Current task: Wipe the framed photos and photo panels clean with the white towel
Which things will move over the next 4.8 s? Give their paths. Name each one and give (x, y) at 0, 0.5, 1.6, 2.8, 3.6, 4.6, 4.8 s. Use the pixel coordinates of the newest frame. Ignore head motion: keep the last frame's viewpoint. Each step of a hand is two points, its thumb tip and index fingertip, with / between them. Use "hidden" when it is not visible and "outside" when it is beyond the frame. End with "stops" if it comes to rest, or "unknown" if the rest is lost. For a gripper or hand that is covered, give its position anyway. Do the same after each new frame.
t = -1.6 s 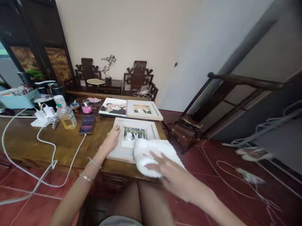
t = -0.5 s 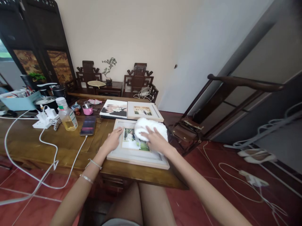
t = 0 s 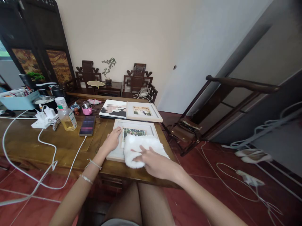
white towel: (144, 151) (140, 128) (155, 130) (163, 151) (152, 133) (151, 145) (148, 156)
left hand: (115, 138)/(123, 130) (119, 133)/(122, 126) (115, 137)/(124, 132) stops
right hand: (151, 165)/(130, 163) (138, 138)/(127, 131) (160, 141)/(146, 133) (167, 162)/(149, 158) (150, 139)/(140, 135) (154, 158)/(139, 154) (155, 172)/(134, 165)

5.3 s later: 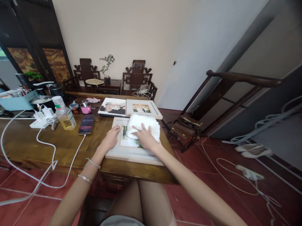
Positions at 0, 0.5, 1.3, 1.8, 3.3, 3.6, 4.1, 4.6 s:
white towel: (143, 129) (145, 148) (144, 147) (152, 130) (154, 125) (155, 148) (150, 125) (148, 145)
left hand: (114, 136)/(123, 129) (114, 136)/(122, 130) (119, 132)/(121, 127) (114, 136)/(122, 130) stops
right hand: (144, 139)/(131, 134) (153, 164)/(132, 156) (152, 162)/(132, 159) (151, 138)/(139, 134) (157, 132)/(145, 128) (159, 163)/(140, 155) (149, 135)/(138, 127) (150, 154)/(134, 150)

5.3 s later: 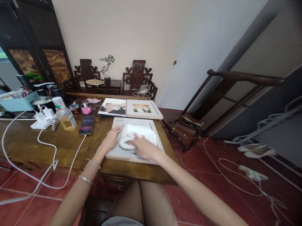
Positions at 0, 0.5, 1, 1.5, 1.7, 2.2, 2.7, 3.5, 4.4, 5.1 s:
white towel: (137, 137) (132, 137) (148, 148) (162, 154) (160, 139) (130, 125) (133, 121) (164, 144) (150, 142) (152, 153)
left hand: (115, 136)/(123, 129) (115, 126)/(117, 121) (117, 130)/(121, 127) (119, 134)/(122, 129) (119, 134)/(123, 130) (119, 128)/(117, 119) (118, 132)/(120, 124) (115, 137)/(124, 130) stops
right hand: (139, 148)/(125, 143) (127, 149)/(116, 145) (145, 164)/(130, 156) (164, 172)/(144, 162) (163, 153)/(148, 146) (128, 136)/(118, 134) (132, 129)/(123, 128) (168, 155)/(150, 148) (157, 153)/(138, 147) (160, 170)/(138, 161)

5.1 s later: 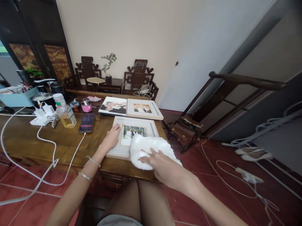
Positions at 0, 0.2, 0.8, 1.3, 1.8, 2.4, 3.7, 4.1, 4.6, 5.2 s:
white towel: (152, 153) (147, 142) (147, 143) (149, 121) (150, 150) (138, 121) (153, 149) (162, 135) (134, 121) (168, 151)
left hand: (115, 135)/(123, 128) (115, 135)/(123, 128) (115, 135)/(122, 127) (115, 134)/(123, 128) (115, 135)/(123, 128) (121, 128)/(121, 123) (115, 134)/(122, 128) stops
right hand: (160, 169)/(137, 161) (151, 156)/(134, 147) (151, 155)/(132, 151) (148, 131)/(136, 123) (157, 161)/(136, 158) (137, 130)/(126, 126) (158, 167)/(138, 158) (166, 146)/(151, 140) (135, 130)/(125, 127) (174, 163)/(154, 161)

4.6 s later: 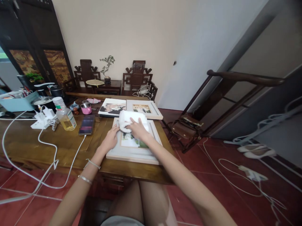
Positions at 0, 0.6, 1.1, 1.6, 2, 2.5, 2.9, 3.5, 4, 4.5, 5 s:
white towel: (134, 122) (167, 150) (157, 120) (162, 157) (150, 125) (150, 153) (140, 124) (154, 149) (140, 152) (136, 118) (135, 126)
left hand: (114, 135)/(122, 128) (115, 135)/(121, 128) (115, 135)/(121, 128) (115, 134)/(121, 128) (115, 135)/(122, 129) (115, 135)/(122, 129) (119, 130)/(121, 124) (115, 132)/(121, 128) (117, 131)/(121, 128) (119, 128)/(119, 121) (119, 131)/(121, 126)
right hand: (134, 130)/(124, 128) (173, 162)/(154, 161) (154, 128)/(147, 121) (163, 168)/(147, 164) (147, 134)/(138, 127) (152, 168)/(134, 162) (134, 134)/(125, 127) (159, 163)/(140, 159) (138, 173)/(124, 162) (138, 128)/(126, 122) (136, 137)/(123, 136)

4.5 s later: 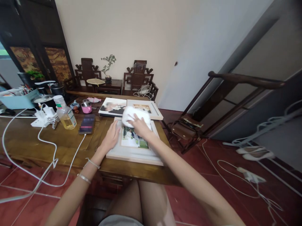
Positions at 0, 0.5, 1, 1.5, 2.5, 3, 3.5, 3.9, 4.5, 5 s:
white towel: (136, 118) (135, 126) (162, 124) (160, 130) (154, 127) (159, 152) (151, 122) (153, 148) (148, 149) (136, 114)
left hand: (119, 128)/(119, 120) (119, 131)/(121, 126) (115, 136)/(122, 128) (115, 135)/(123, 130) (115, 135)/(122, 130) (115, 135)/(122, 128) (115, 135)/(122, 129) (115, 135)/(122, 129) (115, 134)/(122, 128) (115, 135)/(123, 130)
right hand: (138, 128)/(126, 122) (136, 137)/(123, 135) (160, 131)/(149, 129) (173, 140)/(157, 135) (152, 136)/(143, 128) (162, 166)/(143, 159) (148, 131)/(140, 123) (157, 162)/(138, 155) (149, 164)/(134, 160) (137, 123)/(129, 120)

